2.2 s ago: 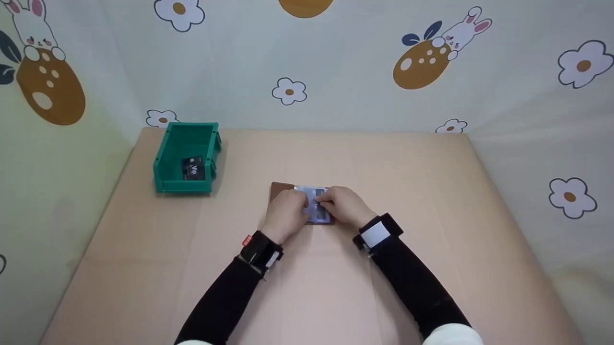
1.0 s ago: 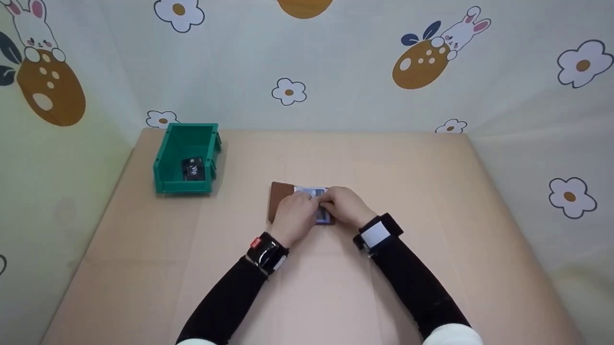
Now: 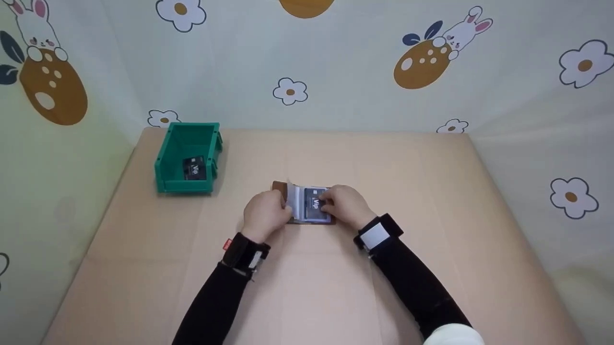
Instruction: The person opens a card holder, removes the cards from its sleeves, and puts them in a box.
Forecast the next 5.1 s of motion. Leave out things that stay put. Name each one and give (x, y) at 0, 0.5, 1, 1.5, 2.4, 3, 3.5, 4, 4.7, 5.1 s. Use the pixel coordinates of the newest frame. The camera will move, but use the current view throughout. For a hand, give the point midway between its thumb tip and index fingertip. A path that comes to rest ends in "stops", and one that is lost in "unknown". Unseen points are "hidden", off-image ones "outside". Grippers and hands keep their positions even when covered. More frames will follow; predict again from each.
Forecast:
left hand: (278, 214) (267, 220) (267, 222) (268, 224) (268, 222) (267, 221) (267, 221) (284, 206) (294, 213) (295, 213)

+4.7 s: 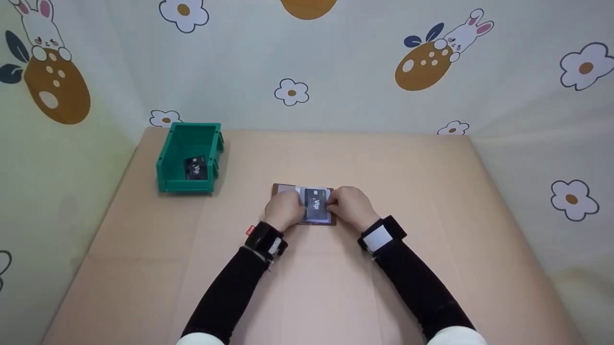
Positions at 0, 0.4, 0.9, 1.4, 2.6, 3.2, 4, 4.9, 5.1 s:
black VIP card: (316, 204) (316, 204) (316, 204) (316, 205) (306, 203) (302, 203) (297, 196) (262, 183) (243, 179)
left hand: (295, 213) (296, 213) (299, 213) (299, 212) (288, 210) (285, 209) (281, 205) (245, 194) (227, 190)

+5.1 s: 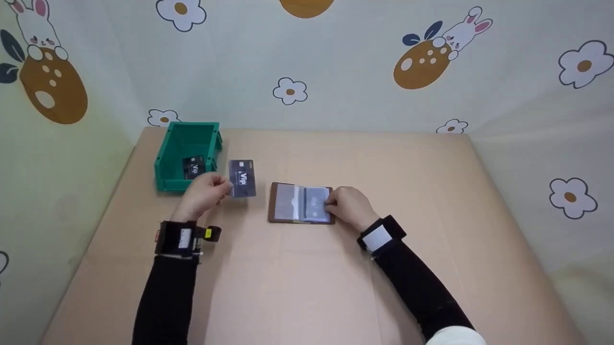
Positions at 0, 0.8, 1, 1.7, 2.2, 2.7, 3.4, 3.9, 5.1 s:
black VIP card: (242, 178) (187, 161) (190, 162) (194, 168) stops
left hand: (225, 189) (170, 174) (172, 171) (174, 176) (186, 165) (257, 193) (272, 213) stops

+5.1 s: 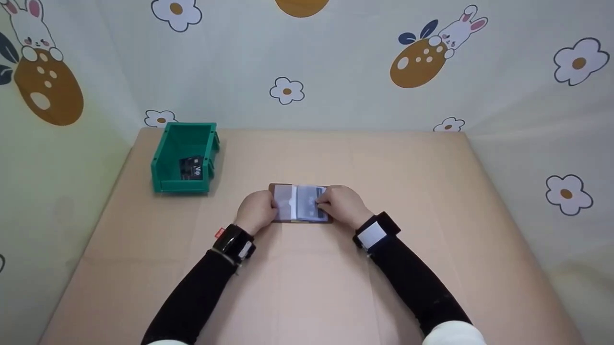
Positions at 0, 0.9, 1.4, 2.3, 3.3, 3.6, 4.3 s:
left hand: (271, 213) (274, 210) (298, 214) (305, 212) (299, 209) (289, 206) (268, 214)

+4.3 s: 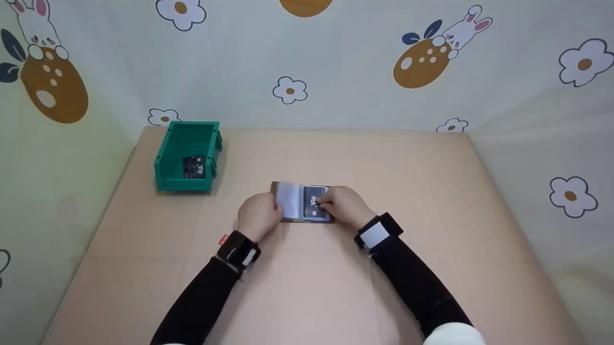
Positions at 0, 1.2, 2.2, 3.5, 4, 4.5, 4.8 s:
left hand: (270, 213) (268, 211) (267, 212) (294, 207) stops

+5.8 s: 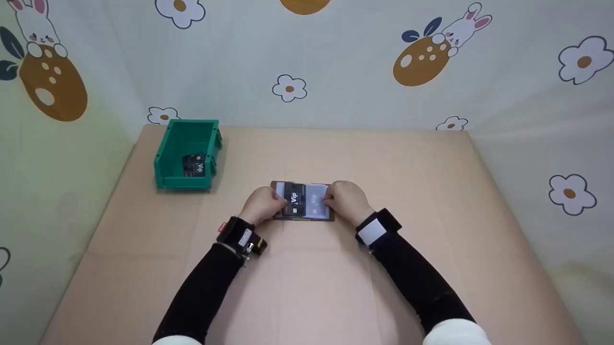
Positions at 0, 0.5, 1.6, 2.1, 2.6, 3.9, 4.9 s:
black VIP card: (295, 199) (293, 199) (276, 167) (215, 154) (183, 153) (194, 164) (194, 164)
left hand: (277, 208) (275, 209) (259, 178) (196, 163) (166, 162) (177, 161) (265, 193)

